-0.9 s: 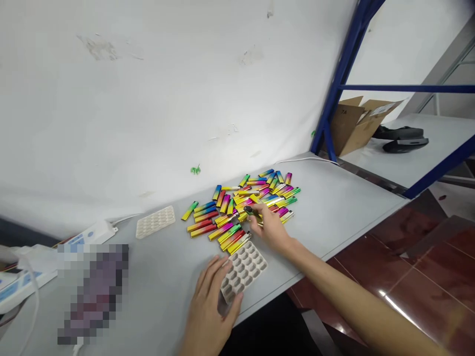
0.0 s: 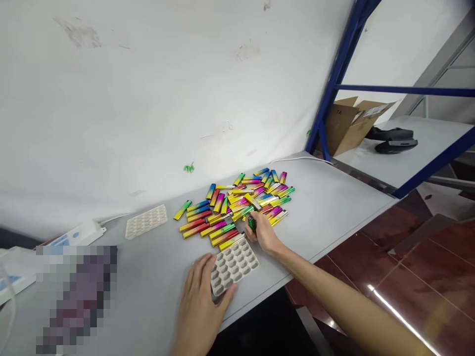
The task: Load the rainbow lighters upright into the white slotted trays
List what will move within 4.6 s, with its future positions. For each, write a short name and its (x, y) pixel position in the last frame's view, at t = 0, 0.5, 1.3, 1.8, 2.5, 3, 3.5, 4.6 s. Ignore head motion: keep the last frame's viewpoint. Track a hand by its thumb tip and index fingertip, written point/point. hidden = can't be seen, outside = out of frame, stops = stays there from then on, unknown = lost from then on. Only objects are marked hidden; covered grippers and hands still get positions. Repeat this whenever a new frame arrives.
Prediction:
white slotted tray: (233, 266) (234, 267) (234, 268) (234, 267) (232, 267) (227, 275) (231, 272) (231, 272)
green and gold lighter: (252, 223) (253, 223) (253, 223) (252, 223) (237, 225) (206, 257) (209, 261) (209, 260)
gold and silver lighter: (232, 242) (232, 242) (232, 242) (232, 242) (232, 242) hidden hidden (249, 228)
left hand: (229, 281)/(217, 257) (229, 281)/(217, 257) (229, 282)/(218, 257) (229, 282)/(217, 256) (229, 282)/(207, 257) stops
right hand: (250, 211)/(252, 234) (251, 209)/(249, 233) (252, 211)/(252, 232) (252, 210)/(252, 232) (237, 227)/(236, 222) (205, 259)/(205, 253) (210, 266)/(212, 259) (248, 217)/(248, 235)

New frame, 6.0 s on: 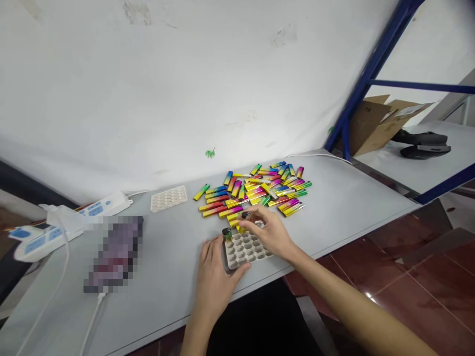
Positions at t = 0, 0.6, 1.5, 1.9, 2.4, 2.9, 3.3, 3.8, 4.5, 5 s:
gold and silver lighter: (246, 219) (233, 231) stops
gold and silver lighter: hidden hidden hidden (255, 225) (274, 208) (273, 214) (274, 213) (273, 214) (270, 215) (267, 211)
right hand: (240, 224)/(242, 217) (232, 235)/(236, 230) (249, 226)/(249, 227) (267, 226)/(263, 224) (271, 203)/(271, 201) (272, 202)/(270, 224) (275, 201)/(271, 223) (272, 204)/(270, 225) (272, 204)/(265, 225) (263, 215)/(258, 209)

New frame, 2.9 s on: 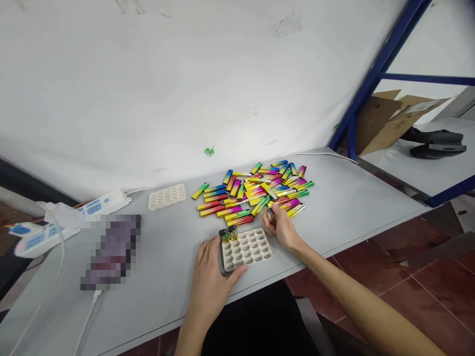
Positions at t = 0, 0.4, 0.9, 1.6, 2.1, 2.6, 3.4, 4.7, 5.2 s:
gold and silver lighter: (271, 216) (272, 215) (271, 216) (268, 218) (265, 213) (248, 227) (243, 230) stops
red and gold lighter: (240, 221) (240, 221) (240, 221) (240, 221) (240, 221) (240, 221) (240, 221) (279, 214) (279, 213)
right hand: (271, 203)/(268, 225) (274, 202)/(270, 224) (271, 205)/(269, 227) (270, 205)/(263, 226) (261, 216)/(256, 210) (234, 237)/(247, 230) (252, 219)/(249, 217) (283, 198)/(278, 221) (282, 198)/(279, 222)

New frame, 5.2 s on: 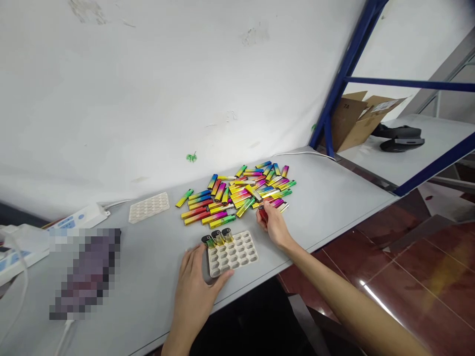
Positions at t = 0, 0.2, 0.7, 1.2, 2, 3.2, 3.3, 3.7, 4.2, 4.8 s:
red and gold lighter: (263, 215) (263, 215) (249, 213) (238, 229) (233, 230) stops
green and gold lighter: (223, 221) (223, 221) (223, 221) (223, 221) (223, 221) (264, 198) (263, 199) (252, 200) (238, 217) (240, 228)
right hand: (264, 200)/(263, 224) (264, 202)/(263, 225) (249, 214)/(248, 210) (240, 231)/(238, 223) (235, 217)/(235, 214) (263, 185)/(261, 203) (262, 186)/(261, 204) (257, 187)/(250, 200) (234, 223)/(243, 220) (237, 238)/(241, 228)

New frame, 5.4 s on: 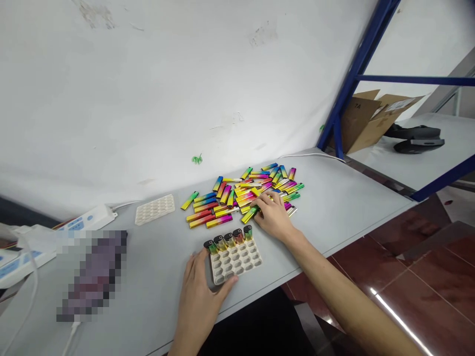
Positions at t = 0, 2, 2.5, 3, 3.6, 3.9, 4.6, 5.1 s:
green and gold lighter: (250, 214) (272, 203) (257, 216) (212, 262) (212, 255) stops
gold and silver lighter: (286, 215) (286, 215) (286, 215) (286, 215) (286, 215) (283, 216) (260, 196) (263, 202)
left hand: (230, 272)/(205, 250) (230, 270)/(203, 248) (228, 270)/(202, 245) (220, 267)/(208, 247) stops
right hand: (260, 213)/(251, 206) (275, 187)/(267, 206) (255, 211)/(259, 202) (210, 258)/(208, 254) (285, 215)/(297, 207) (283, 220)/(295, 211) (260, 202)/(253, 190) (259, 206)/(255, 199)

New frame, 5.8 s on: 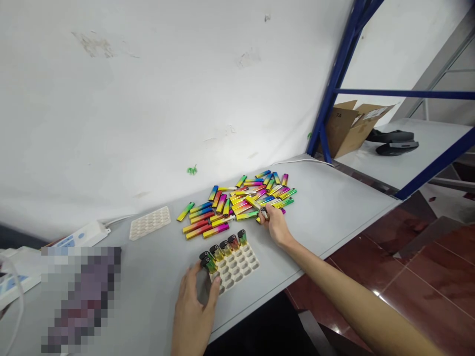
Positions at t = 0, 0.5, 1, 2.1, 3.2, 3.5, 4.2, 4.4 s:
gold and silver lighter: (264, 214) (263, 214) (265, 215) (261, 217) (258, 218) (256, 219) (235, 253) (217, 270)
right hand: (265, 202)/(267, 223) (264, 203)/(266, 223) (266, 204)/(265, 224) (260, 209)/(263, 226) (252, 212)/(252, 230) (252, 213)/(253, 230) (233, 261)/(236, 245) (219, 274)/(217, 262)

